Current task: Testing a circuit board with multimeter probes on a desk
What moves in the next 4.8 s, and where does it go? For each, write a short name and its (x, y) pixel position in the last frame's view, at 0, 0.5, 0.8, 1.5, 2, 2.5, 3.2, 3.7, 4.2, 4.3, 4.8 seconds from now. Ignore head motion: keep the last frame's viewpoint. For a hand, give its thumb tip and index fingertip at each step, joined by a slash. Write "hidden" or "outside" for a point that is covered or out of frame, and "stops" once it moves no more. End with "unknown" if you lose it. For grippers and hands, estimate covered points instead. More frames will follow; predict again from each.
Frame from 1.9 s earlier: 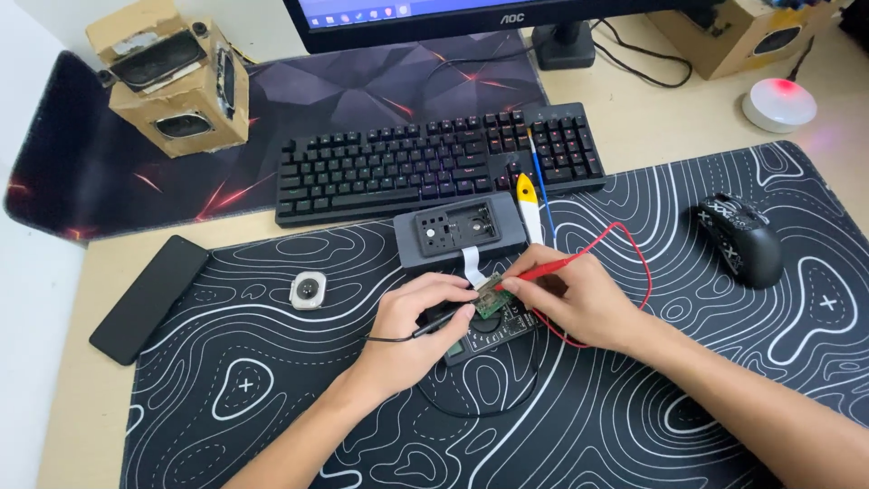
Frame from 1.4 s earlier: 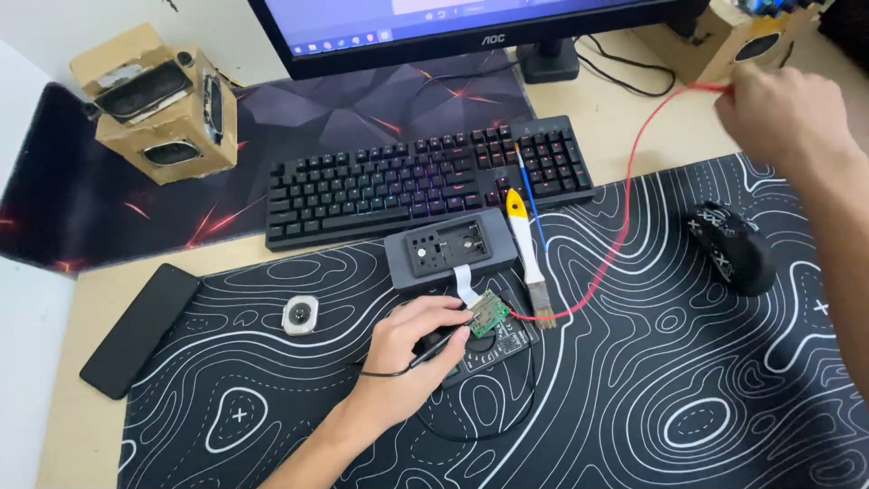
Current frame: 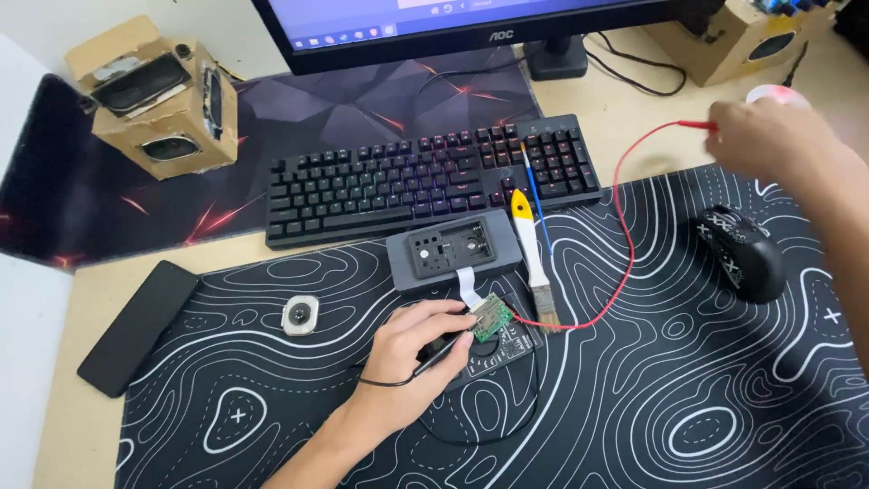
red multimeter probe: (703, 126) (578, 272) (661, 148) (749, 85) (752, 86) (751, 91) (718, 142) (535, 289) (523, 285) stops
right hand: (710, 137)/(726, 137) (558, 303)/(548, 323) (643, 157)/(644, 172) (772, 78)/(806, 2) (780, 82)/outside (789, 80)/outside (677, 172)/(684, 181) (518, 312)/(503, 303) (505, 301)/(495, 294) stops

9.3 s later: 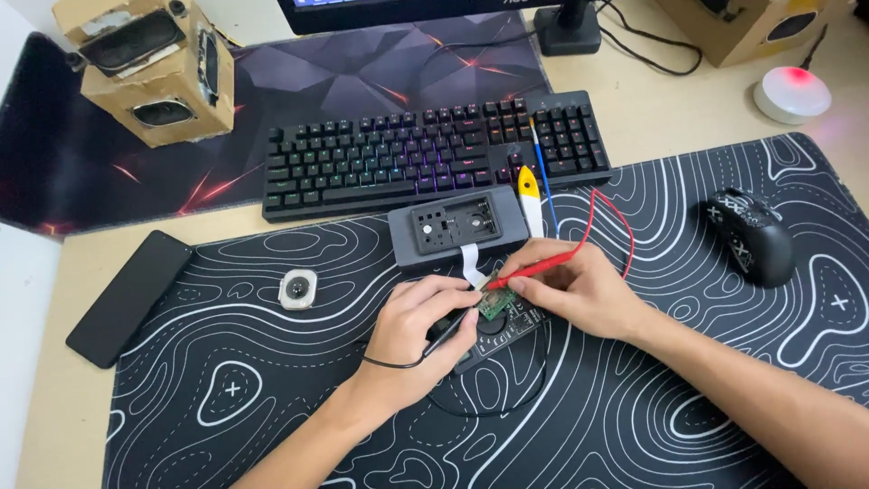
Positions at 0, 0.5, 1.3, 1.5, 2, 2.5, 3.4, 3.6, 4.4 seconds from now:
right hand: (511, 283)/(495, 282) (514, 284)/(501, 283) (510, 286)/(506, 279) (510, 285)/(506, 278) (505, 293)/(498, 285) (507, 286)/(501, 278) (509, 286)/(503, 277) (502, 299)/(493, 286) (501, 288)/(491, 281)

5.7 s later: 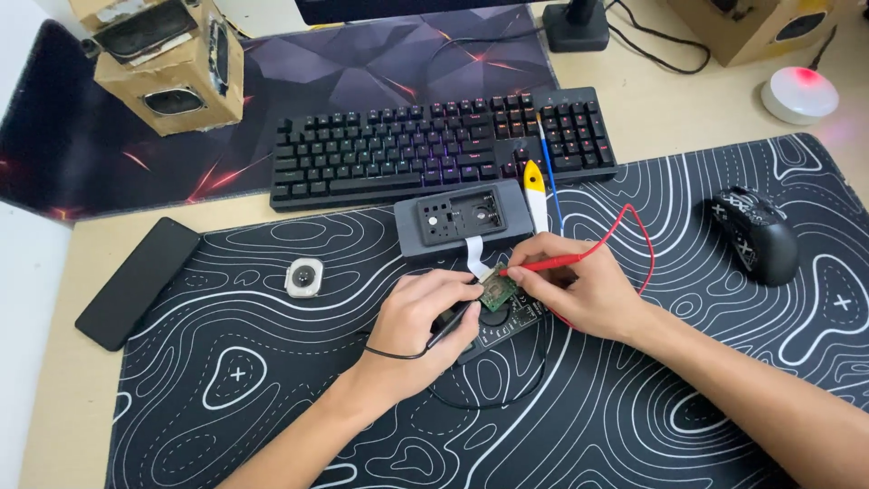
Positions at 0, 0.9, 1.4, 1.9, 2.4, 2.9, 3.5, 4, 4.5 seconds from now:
right hand: (516, 269)/(506, 263) (520, 266)/(512, 263) (520, 267)/(511, 261) (520, 269)/(511, 262) (522, 267)/(513, 262) (523, 265)/(521, 265) (522, 270)/(524, 269) (516, 276)/(520, 280) (515, 284)/(516, 280)

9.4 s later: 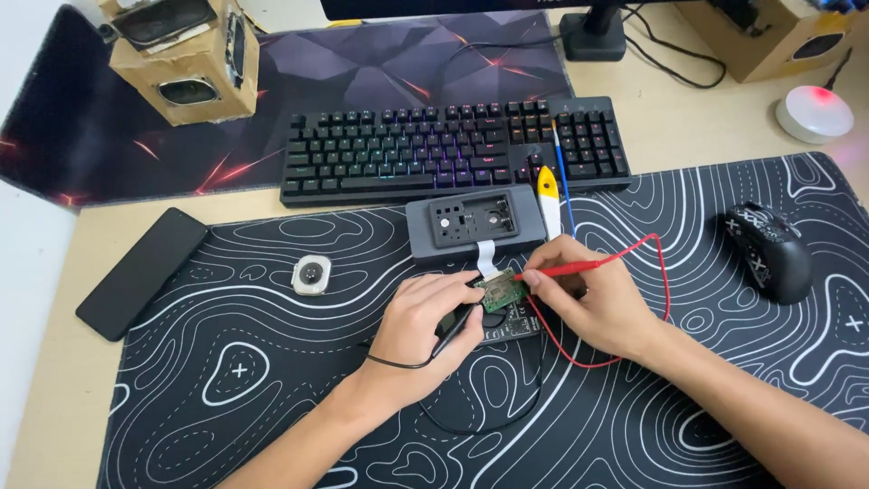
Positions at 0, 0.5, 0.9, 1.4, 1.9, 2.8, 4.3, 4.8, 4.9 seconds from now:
black multimeter probe: (449, 333) (449, 335) (449, 334) (449, 335) (449, 334) (443, 326) (439, 316) stops
right hand: (529, 277)/(528, 271) (530, 290)/(522, 283) (540, 289)/(521, 279) (548, 280)/(528, 270) (539, 282)/(520, 272) stops

